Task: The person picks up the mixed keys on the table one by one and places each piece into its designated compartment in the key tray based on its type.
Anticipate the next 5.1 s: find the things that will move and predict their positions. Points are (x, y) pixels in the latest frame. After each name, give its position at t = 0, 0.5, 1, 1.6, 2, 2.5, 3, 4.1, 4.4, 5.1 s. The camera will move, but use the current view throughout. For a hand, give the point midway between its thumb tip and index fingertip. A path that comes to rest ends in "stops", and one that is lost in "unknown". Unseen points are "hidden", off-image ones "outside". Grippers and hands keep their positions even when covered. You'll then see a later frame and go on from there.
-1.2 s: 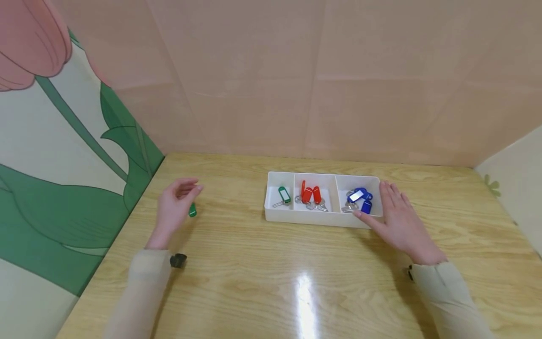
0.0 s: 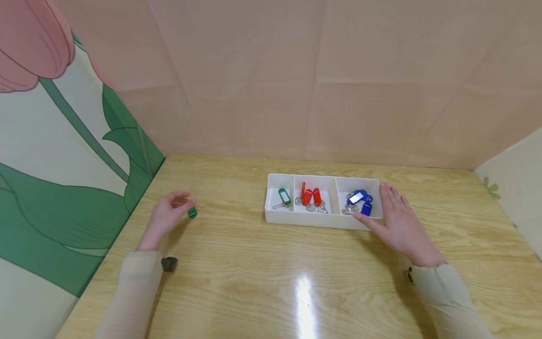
key with green tag: (192, 211) (193, 206) (200, 205) (198, 204) (203, 205) (207, 208) (211, 209) (218, 197) (221, 193) (225, 191)
left hand: (200, 197) (203, 201) (209, 201) (203, 203) (208, 205) (211, 208) (216, 211) (227, 197) (229, 195) (233, 193)

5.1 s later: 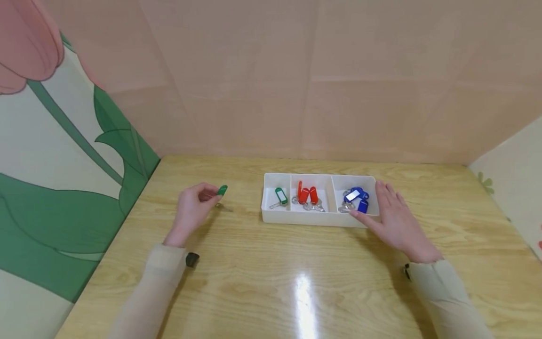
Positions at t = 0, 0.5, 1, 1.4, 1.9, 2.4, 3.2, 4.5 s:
key with green tag: (221, 192) (225, 189) (234, 184) (240, 180) (245, 175) (249, 174) (261, 170) (275, 177)
left hand: (229, 194) (235, 190) (243, 185) (250, 181) (255, 175) (258, 173) (270, 168) (284, 173)

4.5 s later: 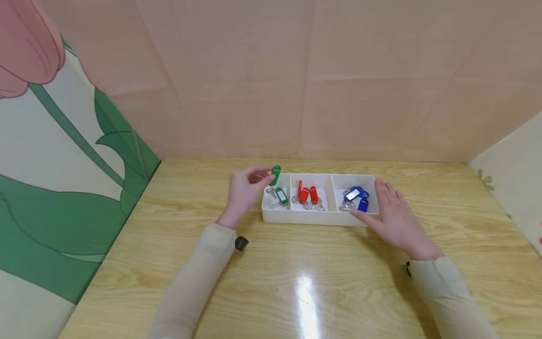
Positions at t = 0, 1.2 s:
key with green tag: (274, 177) (272, 198)

